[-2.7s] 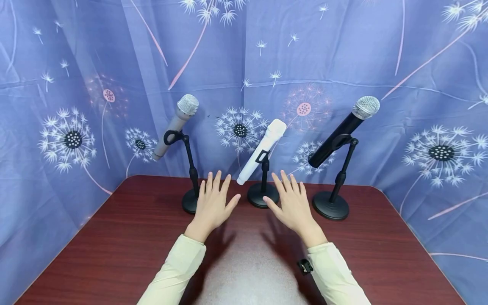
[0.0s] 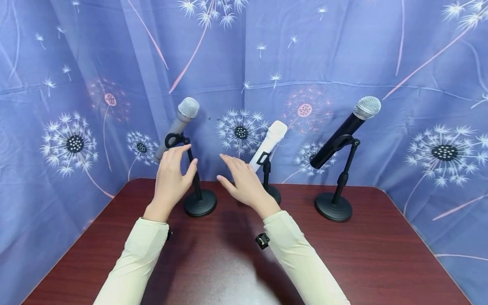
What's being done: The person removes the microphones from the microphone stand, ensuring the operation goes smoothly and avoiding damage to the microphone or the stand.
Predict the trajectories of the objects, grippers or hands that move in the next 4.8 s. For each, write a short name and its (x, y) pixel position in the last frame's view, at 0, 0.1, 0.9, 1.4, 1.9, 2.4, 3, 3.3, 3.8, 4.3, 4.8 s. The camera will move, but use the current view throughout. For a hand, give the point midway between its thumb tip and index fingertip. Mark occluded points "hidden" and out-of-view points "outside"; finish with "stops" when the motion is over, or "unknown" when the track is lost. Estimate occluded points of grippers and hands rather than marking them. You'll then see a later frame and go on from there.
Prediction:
silver microphone: (176, 130) (176, 130) (176, 130) (176, 130) (176, 130) (176, 128) (177, 129) (180, 129) (185, 125) (189, 124) (195, 128)
black microphone stand with ring clip: (195, 176) (195, 176) (195, 176) (195, 176) (195, 176) (193, 172) (194, 173) (196, 173) (202, 174) (208, 178) (208, 186)
left hand: (196, 153) (193, 150) (177, 139) (176, 127) (179, 126) (180, 126) (181, 126) (184, 126) (189, 122) (195, 121) (201, 124)
right hand: (221, 166) (219, 165) (207, 161) (202, 163) (195, 166) (193, 172) (196, 174) (198, 175) (204, 173) (209, 176) (215, 179)

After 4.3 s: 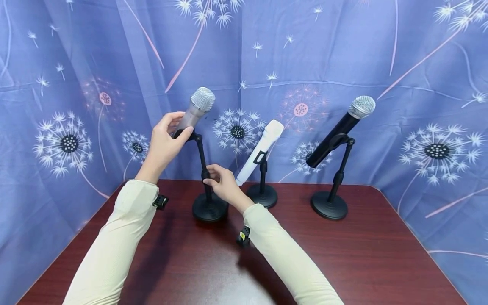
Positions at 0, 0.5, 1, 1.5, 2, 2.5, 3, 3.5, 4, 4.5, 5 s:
silver microphone: (186, 124) (192, 127) (200, 134) (208, 137) (208, 137) (210, 136) (208, 136) (204, 134) (201, 133) (196, 133) (188, 142)
black microphone stand with ring clip: (206, 175) (211, 181) (219, 186) (224, 189) (226, 188) stops
left hand: (191, 120) (197, 123) (207, 129) (217, 135) (218, 136) (219, 134) (217, 134) (213, 132) (208, 131) (204, 129) (194, 135)
right hand: (205, 175) (211, 179) (219, 186) (225, 190) (227, 188) (228, 187) (227, 187) (227, 188) (226, 188) (226, 187) (229, 184)

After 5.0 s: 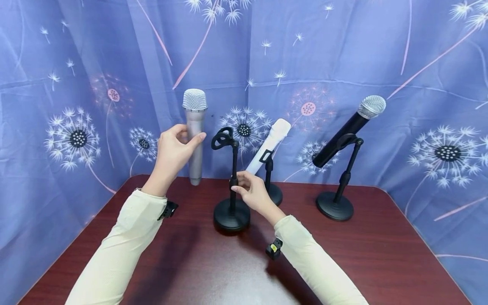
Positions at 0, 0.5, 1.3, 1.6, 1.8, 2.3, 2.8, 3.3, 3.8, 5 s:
silver microphone: (195, 140) (193, 159) (193, 177) (193, 183) (193, 188) (195, 205) (198, 221) (199, 229) (200, 234) (200, 243)
black microphone stand with ring clip: (233, 182) (234, 178) (231, 174) (229, 171) (228, 170) (226, 169) stops
left hand: (201, 133) (197, 146) (196, 162) (196, 169) (198, 175) (201, 192) (204, 206) (206, 216) (206, 221) (208, 230)
right hand: (235, 182) (234, 178) (231, 172) (230, 171) (229, 170) (228, 168) stops

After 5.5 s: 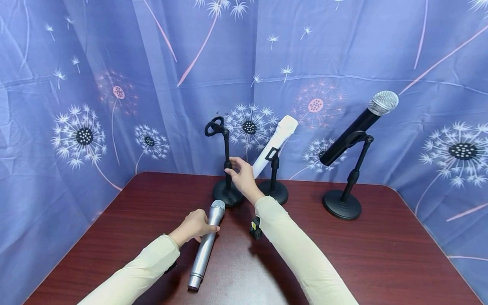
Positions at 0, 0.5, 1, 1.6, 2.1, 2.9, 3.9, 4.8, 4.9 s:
left hand: (214, 230) (215, 230) (215, 229) (214, 229) (210, 219) (206, 135) (220, 124) stops

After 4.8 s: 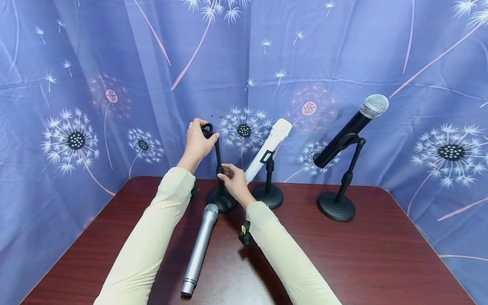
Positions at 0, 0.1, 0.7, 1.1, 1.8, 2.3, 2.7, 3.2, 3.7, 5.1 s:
left hand: (215, 129) (215, 130) (217, 136) (217, 137) (217, 141) (218, 144) (218, 149) stops
right hand: (221, 169) (221, 170) (221, 170) (221, 169) (221, 170) (221, 169) (221, 170) (222, 170) (223, 174) (246, 169)

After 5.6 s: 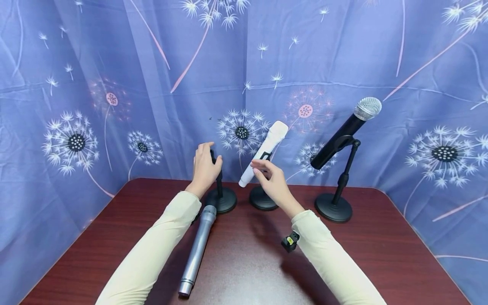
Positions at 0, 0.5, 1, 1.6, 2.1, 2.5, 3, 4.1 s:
white microphone: (263, 153) (263, 153) (263, 153) (263, 153) (263, 153) (263, 153) (263, 152) (252, 151)
short black microphone stand: (264, 191) (264, 191) (264, 191) (264, 191) (265, 176) (265, 175) (264, 175) (257, 177)
left hand: (220, 148) (229, 149) (236, 153) (242, 159) (250, 159) (258, 153) (267, 144) (261, 143)
right hand: (256, 166) (273, 162) (279, 164) (272, 171) (268, 174) (268, 175) (268, 175) (259, 175)

